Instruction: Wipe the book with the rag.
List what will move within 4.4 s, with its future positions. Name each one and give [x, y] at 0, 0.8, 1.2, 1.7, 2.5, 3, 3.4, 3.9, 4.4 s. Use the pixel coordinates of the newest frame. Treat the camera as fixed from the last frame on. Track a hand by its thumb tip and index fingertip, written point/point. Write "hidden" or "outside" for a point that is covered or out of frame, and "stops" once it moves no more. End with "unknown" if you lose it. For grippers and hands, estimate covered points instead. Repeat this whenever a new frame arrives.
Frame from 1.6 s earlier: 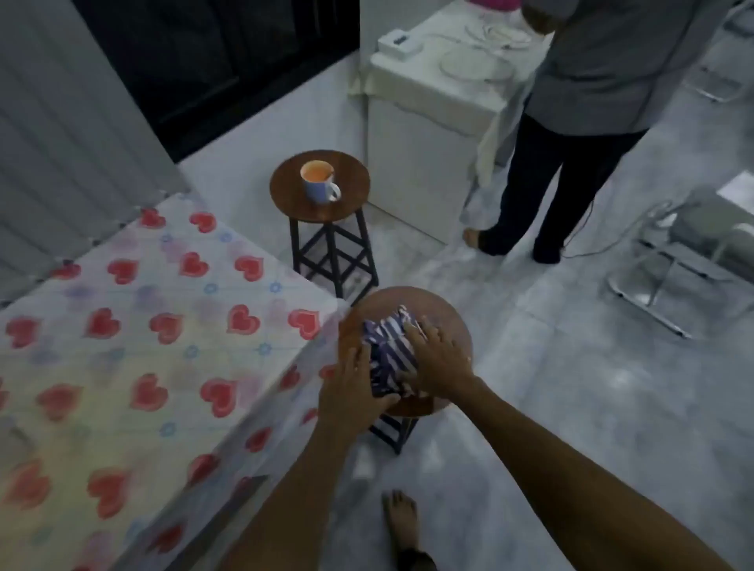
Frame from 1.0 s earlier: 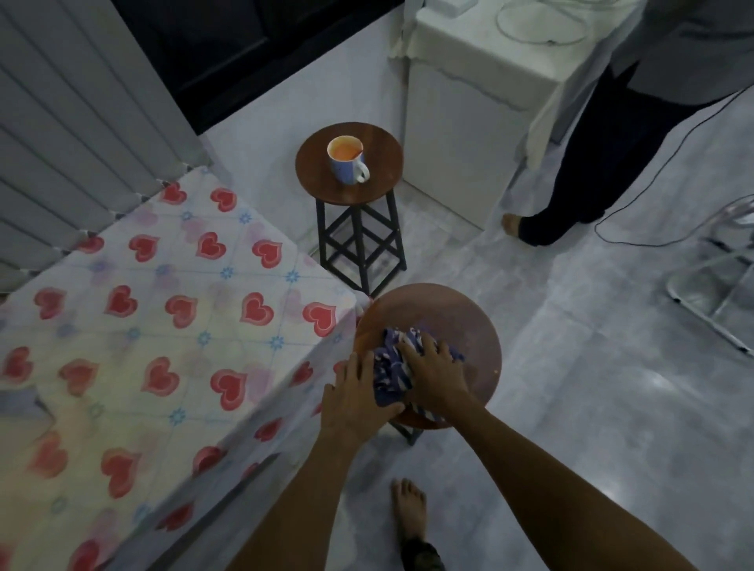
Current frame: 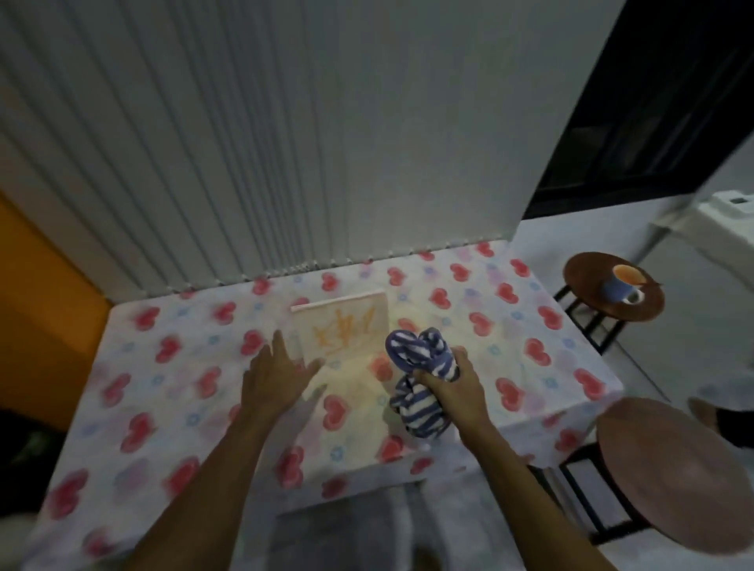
blue and white striped rag: [422, 380] [408, 339] [402, 331] [392, 316] [345, 346] [336, 352] [334, 335] [334, 330] [327, 334]
cream spiral-bound calendar book: [343, 328] [342, 326] [346, 317] [340, 333] [340, 358] [345, 358] [341, 362] stops
left hand: [322, 359]/[275, 333] [299, 307]/[304, 301] [308, 292]/[315, 298] [297, 335]/[305, 345] [303, 391]/[296, 364] [311, 383]/[308, 338] [312, 382]/[308, 335] [314, 384]/[308, 330] [314, 385]/[306, 336]
right hand: [417, 368]/[427, 354] [440, 318]/[436, 334] [402, 318]/[412, 316] [391, 313]/[400, 295] [338, 354]/[351, 326] [321, 376]/[329, 345] [328, 347]/[336, 324] [329, 343]/[337, 319] [323, 346]/[326, 328]

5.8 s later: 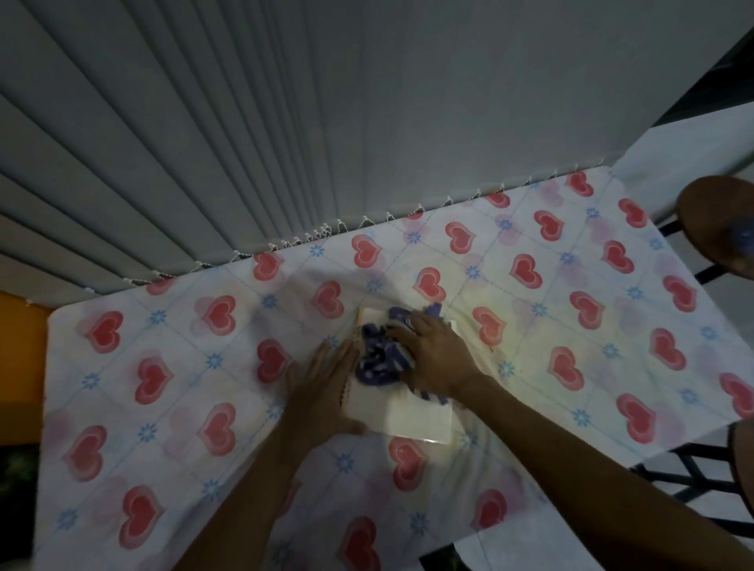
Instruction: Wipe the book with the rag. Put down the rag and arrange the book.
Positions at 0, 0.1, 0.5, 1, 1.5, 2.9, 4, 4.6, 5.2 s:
blue and white striped rag: [395, 351] [393, 344] [385, 399] [427, 352] [382, 400] [378, 459] outside outside outside
cream spiral-bound calendar book: [401, 376] [401, 377] [402, 366] [398, 374] [403, 367] [401, 369] [431, 351] stops
left hand: [373, 434]/[352, 344] [374, 431]/[346, 344] [368, 407]/[348, 345] [373, 432]/[348, 341] [371, 415]/[350, 344] [380, 440]/[353, 354] outside outside [674, 389]/[600, 344]
right hand: [400, 372]/[394, 333] [388, 372]/[382, 337] [365, 425]/[359, 397] [427, 370]/[435, 327] [382, 406]/[381, 376] [379, 447]/[383, 405] outside outside [639, 368]/[641, 330]

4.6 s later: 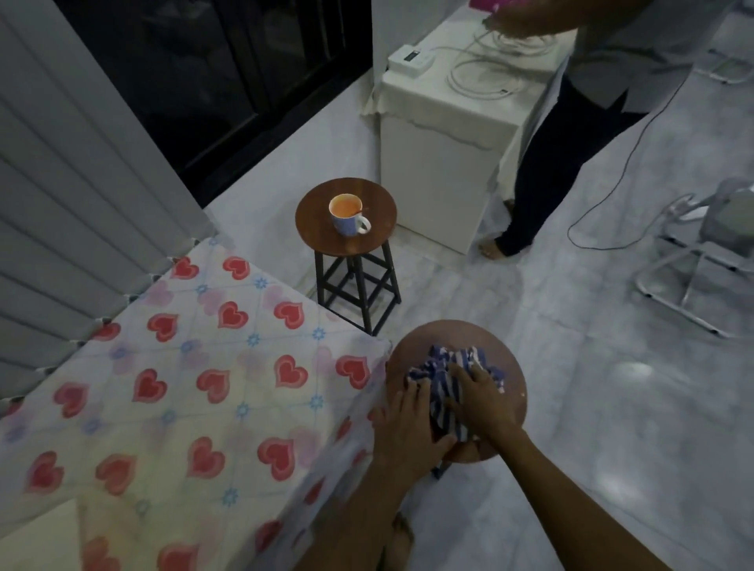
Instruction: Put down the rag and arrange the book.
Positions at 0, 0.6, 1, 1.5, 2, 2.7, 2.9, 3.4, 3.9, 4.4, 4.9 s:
blue and white striped rag: [451, 383] [414, 397] hidden hidden hidden hidden hidden hidden hidden hidden hidden
cream spiral-bound calendar book: [42, 544] [42, 544] outside outside outside outside outside outside outside outside outside
left hand: [452, 427]/[421, 373] [205, 457]/[153, 452] outside outside outside outside outside outside outside outside outside
right hand: [444, 392]/[452, 362] [200, 444]/[194, 407] outside outside [3, 545]/[14, 522] [4, 530]/[14, 513] [15, 531]/[23, 516] [39, 535]/[40, 514] [6, 552]/outside outside outside

